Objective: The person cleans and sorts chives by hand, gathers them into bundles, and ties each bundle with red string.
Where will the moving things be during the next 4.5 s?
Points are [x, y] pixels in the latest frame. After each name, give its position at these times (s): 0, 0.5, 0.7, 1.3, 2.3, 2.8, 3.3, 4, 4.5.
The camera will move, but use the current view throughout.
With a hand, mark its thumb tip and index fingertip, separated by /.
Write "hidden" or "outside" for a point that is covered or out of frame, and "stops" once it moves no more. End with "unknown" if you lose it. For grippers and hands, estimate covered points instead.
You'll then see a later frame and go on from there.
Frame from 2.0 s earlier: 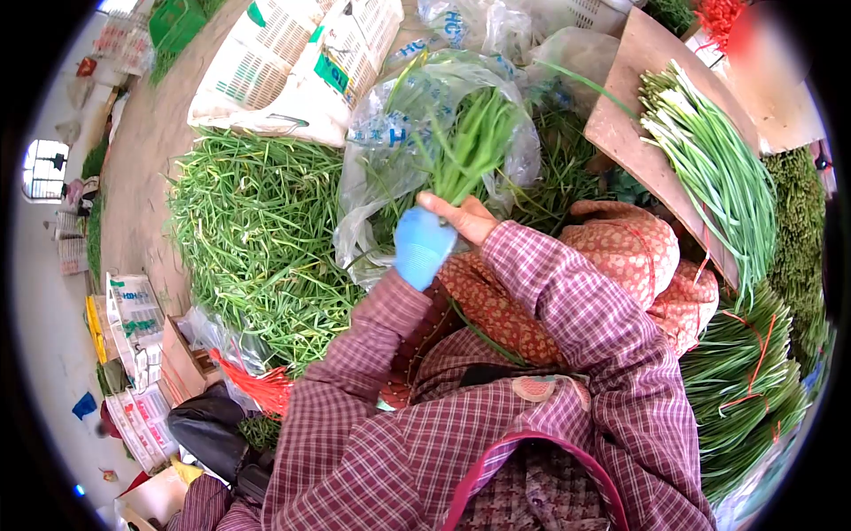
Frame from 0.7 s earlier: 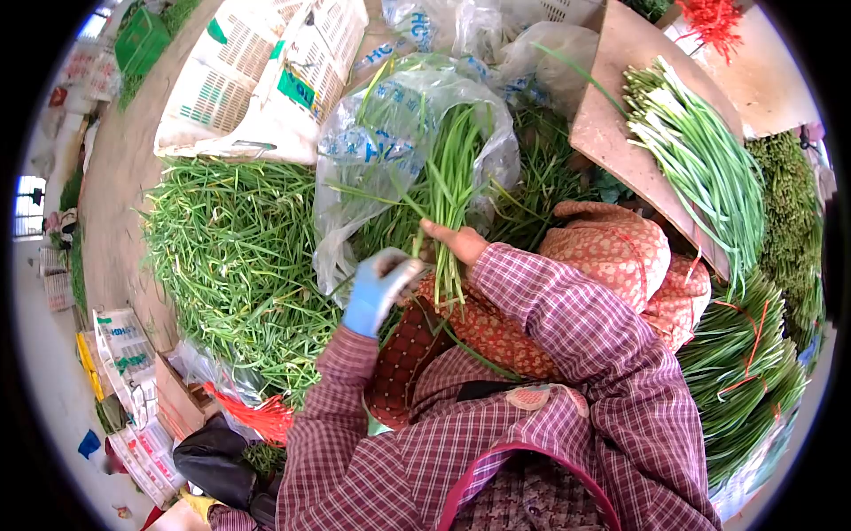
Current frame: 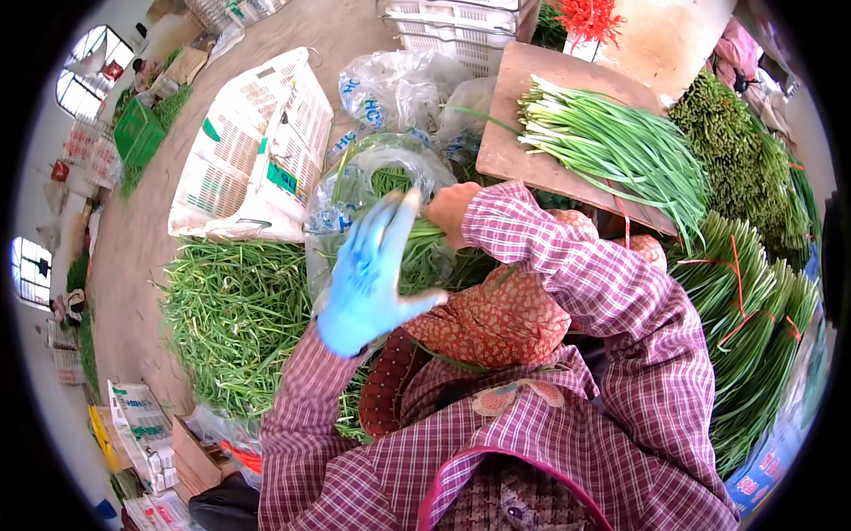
bunch of green chives: [423, 239] [401, 236] [379, 234] [364, 245] [370, 248] [358, 251] [357, 258] [355, 253] [367, 251]
left hand: [442, 292]/[408, 190] [409, 279]/[405, 228] [383, 276]/[386, 242] [370, 272]/[380, 257] [387, 264]/[389, 252] [373, 263]/[376, 247] [347, 253]/[361, 245] [351, 245]/[367, 235] [356, 254]/[380, 240]
right hand: [459, 241]/[446, 225] [458, 229]/[447, 191] [462, 169]/[482, 182] [397, 224]/[390, 171] [414, 173]/[421, 171] [455, 150]/[467, 138] [434, 106]/[422, 119] [354, 209]/[359, 204] [382, 162]/[386, 166]

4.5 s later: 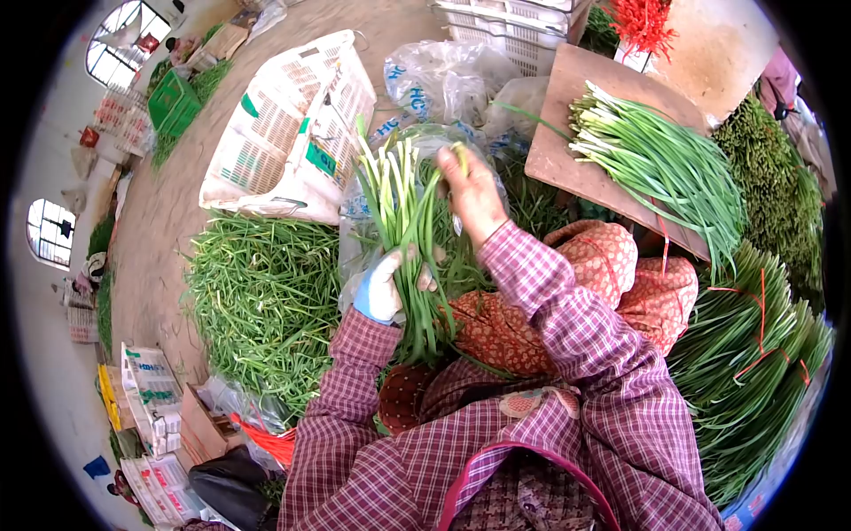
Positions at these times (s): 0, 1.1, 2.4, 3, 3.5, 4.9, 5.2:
bunch of green chives: [410, 246] [403, 244] [425, 242] [445, 241] [593, 159] [571, 188] [537, 230]
left hand: [397, 247]/[423, 234] [400, 240]/[412, 228] [431, 259]/[435, 244] [395, 201]/[408, 197] [405, 169]/[422, 166] [486, 194]/[447, 114] [544, 185]/[522, 147]
right hand: [434, 156]/[436, 160] [438, 190]/[449, 165] [409, 188]/[411, 182] [452, 154]/[446, 158] [663, 65]/[650, 67] [541, 104]/[543, 104] [513, 125]/[537, 98]

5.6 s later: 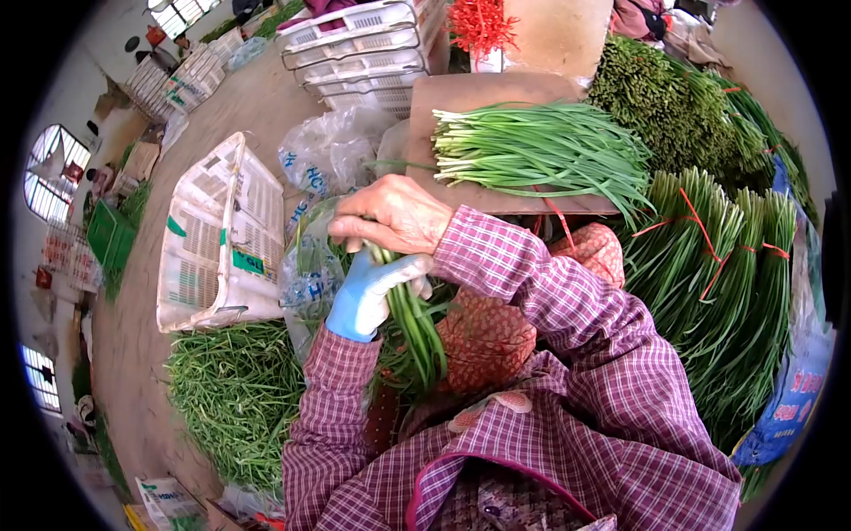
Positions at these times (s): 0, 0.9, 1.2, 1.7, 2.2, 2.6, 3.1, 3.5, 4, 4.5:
bunch of green chives: [403, 299] [313, 261] [341, 251] [327, 296] [305, 252] [325, 243] [544, 84] [645, 96] [529, 130] hidden
left hand: [417, 261]/[414, 244] [207, 199]/[224, 184] [171, 245]/[201, 211] [224, 225]/[243, 198] [214, 198]/[243, 190] [205, 232]/[227, 201] [206, 224]/[220, 214] [387, 206]/[373, 190] [516, 174]/[507, 105] [497, 205]/[498, 127]
right hand: [339, 227]/[342, 225] [311, 289]/[319, 277] [342, 281]/[343, 276] [316, 277]/[313, 303] [311, 274]/[319, 237] [322, 263]/[327, 246] [528, 118]/[523, 80] [618, 103]/[620, 80] [506, 145]/[507, 114] [507, 151]/[505, 114]

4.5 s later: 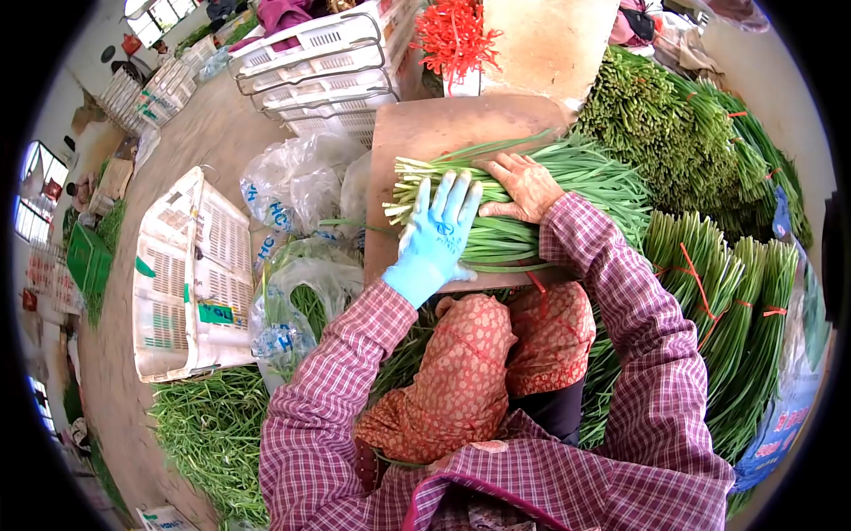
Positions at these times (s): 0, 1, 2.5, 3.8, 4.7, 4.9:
left hand: [469, 276]/[471, 185] [462, 240]/[453, 165] [419, 242]/[391, 249] [412, 157]/[400, 160] [324, 367]/[336, 370] [299, 354]/[302, 355]
right hand: [481, 214]/[481, 163] [480, 229]/[470, 158] [477, 226]/[471, 165] [483, 230]/[472, 158] [336, 375]/[331, 350] [319, 371]/[323, 345]

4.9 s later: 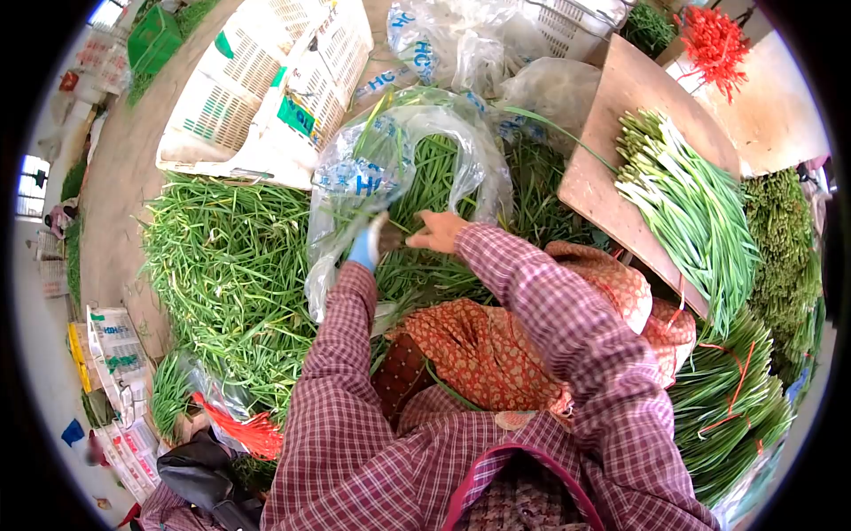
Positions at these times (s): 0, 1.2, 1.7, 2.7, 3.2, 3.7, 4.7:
large clear plastic bag with blue print: [379, 166] [389, 113] [389, 119] [436, 65] [439, 62] [446, 57] [415, 76]
thick bunch of green chives: hidden hidden hidden hidden hidden [398, 157] [367, 176]
left hand: [387, 210]/[379, 211] [386, 196]/[378, 191] [248, 247]/[245, 244] [426, 107]/[401, 91] [399, 107]/[384, 98] [409, 121]/[390, 99] [346, 140]/[351, 139]
right hand: [407, 243]/[419, 215] [463, 25]/[461, 17] [452, 15]/[452, 12] [455, 16]/[444, 21] [459, 12]/[444, 14] [455, 11]/[449, 12] [404, 121]/[419, 122]

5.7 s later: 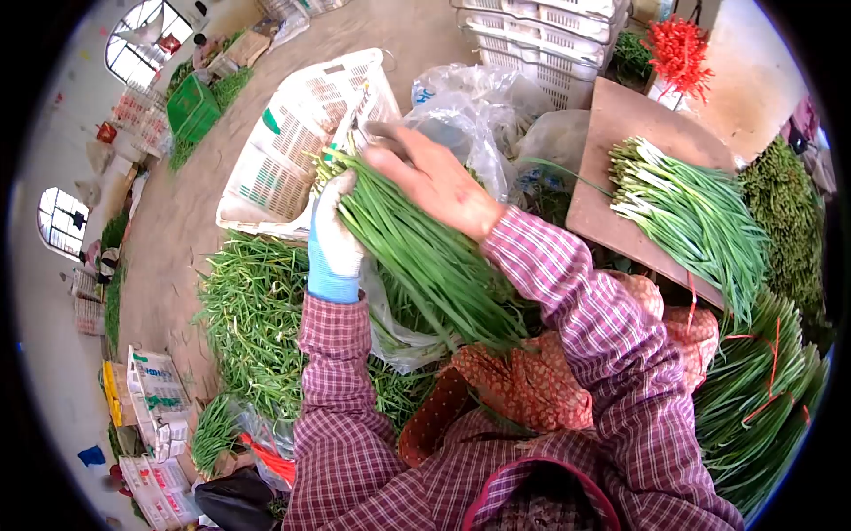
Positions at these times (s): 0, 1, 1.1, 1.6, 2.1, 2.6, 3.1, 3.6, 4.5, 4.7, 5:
thick bunch of green chives: [412, 246] [480, 330] [460, 302] [406, 313] [412, 313] [426, 319] [412, 315] [437, 311] [446, 310] [443, 311] [414, 318]
left hand: [344, 180]/[358, 158] [500, 334]/[491, 288] [467, 319]/[460, 275] [409, 334]/[432, 295] [415, 337]/[432, 296] [424, 346]/[449, 294] [423, 326]/[428, 278] [434, 307]/[441, 285] [438, 299]/[448, 282] [438, 309]/[449, 294] [426, 322]/[429, 300]
right hand: [371, 159]/[378, 129] [564, 276]/[579, 235] [566, 259]/[575, 231] [579, 237]/[588, 228] [545, 248]/[556, 247] [511, 215]/[481, 214] [632, 178]/[616, 174] [522, 213]/[504, 214] [488, 257]/[488, 241] [499, 251]/[502, 232] [562, 204]/[565, 188]

